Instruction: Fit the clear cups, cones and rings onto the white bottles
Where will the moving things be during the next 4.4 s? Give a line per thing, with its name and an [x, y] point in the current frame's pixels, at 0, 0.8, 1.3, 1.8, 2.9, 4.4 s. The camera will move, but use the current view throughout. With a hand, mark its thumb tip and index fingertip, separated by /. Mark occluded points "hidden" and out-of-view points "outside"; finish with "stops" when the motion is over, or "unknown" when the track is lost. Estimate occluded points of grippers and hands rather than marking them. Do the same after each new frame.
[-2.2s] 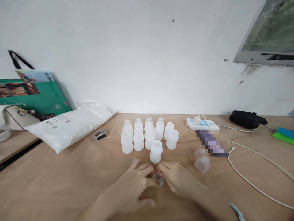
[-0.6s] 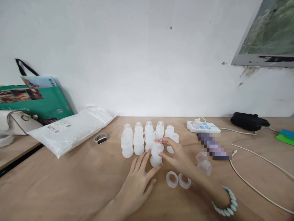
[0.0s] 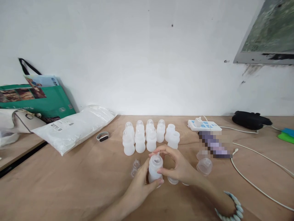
white bottle: [156, 173] [152, 188] [154, 183] [153, 184] [162, 152] [156, 175]
clear ring with nipple: [157, 161] [160, 163] [162, 163] [160, 161] [168, 141] [161, 167]
clear cup cap: [203, 157] [203, 157] [203, 157] [203, 157] [203, 157] [181, 155]
left hand: [164, 179]/[161, 158] [162, 200]/[162, 176] [164, 193]/[165, 167] [163, 193]/[163, 168] [157, 177]/[153, 152] [157, 187]/[160, 175]
right hand: [157, 171]/[154, 154] [158, 179]/[153, 157] [169, 142]/[165, 143] [162, 176]/[156, 149] [165, 145]/[165, 143] [184, 154]/[176, 147]

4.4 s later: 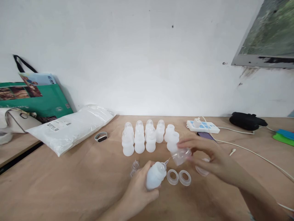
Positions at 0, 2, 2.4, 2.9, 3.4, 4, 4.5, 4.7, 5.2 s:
white bottle: [155, 176] [152, 189] [154, 188] [156, 190] [163, 145] [161, 141] stops
clear ring with nipple: [161, 168] [155, 165] [156, 166] [162, 179] [167, 133] [162, 132] stops
clear screw ring: [172, 177] [172, 177] [172, 177] [172, 177] [172, 177] [172, 177] [172, 174] [169, 174] [161, 169]
clear cone nipple: [134, 173] [134, 173] [134, 173] [134, 173] [134, 173] [135, 169] [135, 166] [140, 167] [149, 172]
clear cup cap: [181, 156] hidden [157, 162] [164, 178] [168, 131] [163, 130] stops
left hand: [157, 189]/[159, 176] [162, 198]/[160, 179] [165, 203]/[164, 181] [166, 205]/[170, 179] [156, 191]/[158, 171] [155, 189]/[161, 180] [136, 166]/[137, 160] [140, 170]/[143, 163] [142, 179]/[157, 159]

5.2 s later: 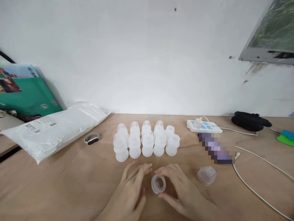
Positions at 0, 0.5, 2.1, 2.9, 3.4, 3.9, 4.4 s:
clear screw ring: [158, 184] [156, 189] [157, 183] [158, 186] [170, 169] [171, 127] [171, 127]
clear cone nipple: [145, 181] [157, 187] [157, 184] [158, 184] [171, 164] hidden hidden
left hand: [136, 192]/[154, 169] [150, 203]/[153, 201] [156, 199]/[163, 186] [142, 205]/[167, 193] [142, 184]/[149, 175] [143, 184]/[150, 178] [144, 185]/[151, 180]
right hand: [162, 192]/[157, 179] [161, 186]/[157, 190] [163, 181]/[158, 188] [165, 195]/[156, 173] [172, 170]/[167, 161] [170, 129]/[170, 123] [169, 129]/[169, 124]

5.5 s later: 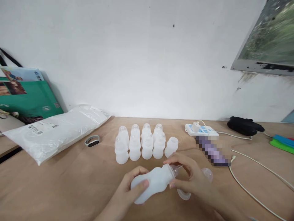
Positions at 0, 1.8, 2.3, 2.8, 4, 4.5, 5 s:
white bottle: [152, 184] hidden hidden hidden hidden [163, 166] [172, 135]
clear screw ring: [169, 174] [165, 196] hidden hidden hidden [182, 153] [174, 130]
clear cone nipple: [176, 170] [173, 195] hidden hidden hidden [191, 149] [175, 127]
clear cup cap: [208, 174] [208, 174] [205, 176] [216, 161] [164, 199] [191, 150] [175, 128]
right hand: [165, 185]/[165, 169] [160, 216]/[156, 190] [203, 162]/[205, 160] [205, 161]/[206, 159] [159, 213]/[154, 190] [186, 155]/[184, 142] [173, 131]/[173, 126]

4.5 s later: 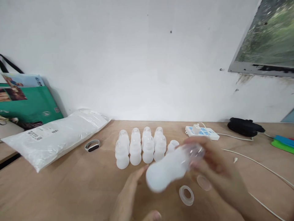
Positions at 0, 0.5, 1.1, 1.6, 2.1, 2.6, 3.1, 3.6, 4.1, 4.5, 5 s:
white bottle: [165, 171] [172, 138] stops
clear screw ring: [184, 157] [174, 133] [170, 134] stops
clear screw ring: [187, 195] [187, 195] [187, 195] [187, 195] [175, 182] [159, 189] [156, 194] [155, 194] [155, 196] [153, 196] [158, 196]
clear cone nipple: [192, 153] [176, 130] [170, 131] stops
clear cone nipple: hidden [129, 192] [129, 192] [128, 191] [138, 188] [149, 190] [159, 195] [159, 195] [160, 196] [162, 196] [165, 197]
clear cup cap: [193, 153] [176, 131] [170, 131] stops
left hand: [155, 207]/[147, 170] [139, 188]/[142, 174] [141, 183]/[144, 174] [132, 189]/[135, 177] [136, 192]/[137, 193] [155, 192]/[151, 190] [156, 195]/[151, 178] [156, 199]/[153, 186] [164, 214]/[159, 191] [161, 214]/[155, 189] [160, 210]/[153, 183]
right hand: [188, 159]/[185, 145] [173, 134]/[174, 129] [173, 132]/[172, 125] [189, 201]/[182, 187] [178, 189]/[169, 182] [160, 198]/[151, 184] [153, 209]/[154, 193] [157, 194]/[169, 203] [160, 189]/[167, 208] [164, 188]/[171, 209] [154, 220]/[153, 192]

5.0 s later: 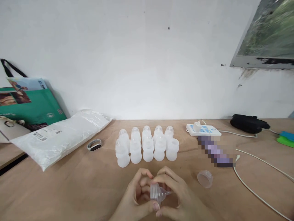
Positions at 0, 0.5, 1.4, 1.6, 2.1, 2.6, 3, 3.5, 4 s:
white bottle: [172, 150] [172, 150] [167, 175] [159, 196] [155, 192] [150, 183] [153, 191] [156, 191] [151, 183]
clear screw ring: [155, 193] [180, 141] [170, 159] [162, 171] [163, 173] [160, 165] [163, 171] [166, 181] [160, 170]
clear cone nipple: [163, 194] [186, 141] [173, 155] [165, 166] [167, 167] [164, 158] [168, 165] [173, 177] [164, 164]
left hand: [158, 206]/[152, 181] [150, 186]/[155, 181] [156, 197]/[155, 176] [160, 203]/[158, 173] [159, 198]/[162, 178] [151, 182]/[154, 170] [151, 183]/[160, 178] [152, 202]/[159, 179] [152, 188]/[153, 172]
right hand: [152, 216]/[151, 189] [179, 145]/[176, 135] [170, 165]/[170, 153] [163, 180]/[162, 167] [165, 183]/[158, 166] [181, 157]/[165, 152] [171, 175]/[163, 152] [162, 177]/[171, 180] [180, 162]/[180, 154]

